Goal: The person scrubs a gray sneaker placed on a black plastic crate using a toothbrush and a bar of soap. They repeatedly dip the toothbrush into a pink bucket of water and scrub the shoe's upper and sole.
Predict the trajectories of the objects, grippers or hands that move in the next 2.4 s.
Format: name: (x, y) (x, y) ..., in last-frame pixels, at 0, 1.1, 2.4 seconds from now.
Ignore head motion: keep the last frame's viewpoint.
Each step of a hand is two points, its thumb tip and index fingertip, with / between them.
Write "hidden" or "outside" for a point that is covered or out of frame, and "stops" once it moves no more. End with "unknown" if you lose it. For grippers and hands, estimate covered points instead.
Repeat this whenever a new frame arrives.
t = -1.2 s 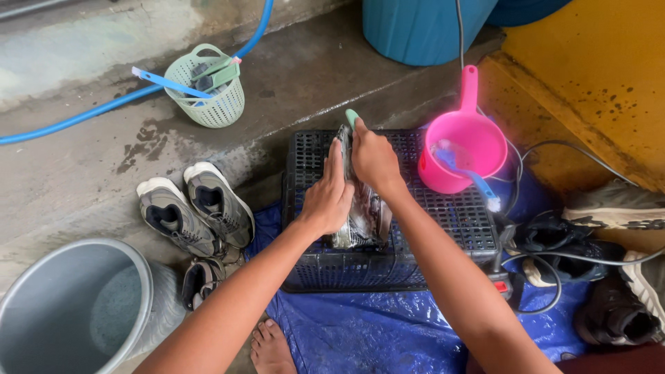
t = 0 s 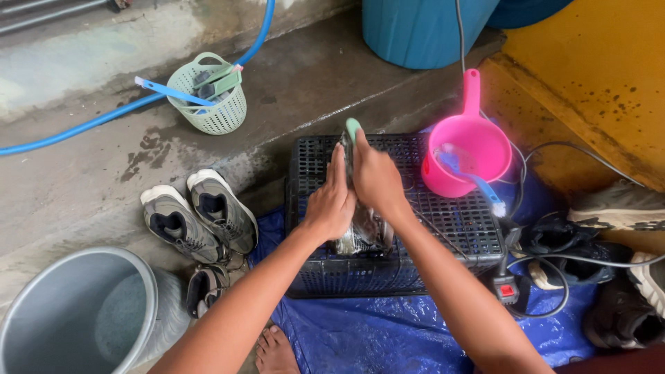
mint green scrub brush: (354, 132) (353, 145) (362, 155)
right hand: (354, 150)/(354, 131) (354, 171)/(355, 148) (363, 166)/(362, 157)

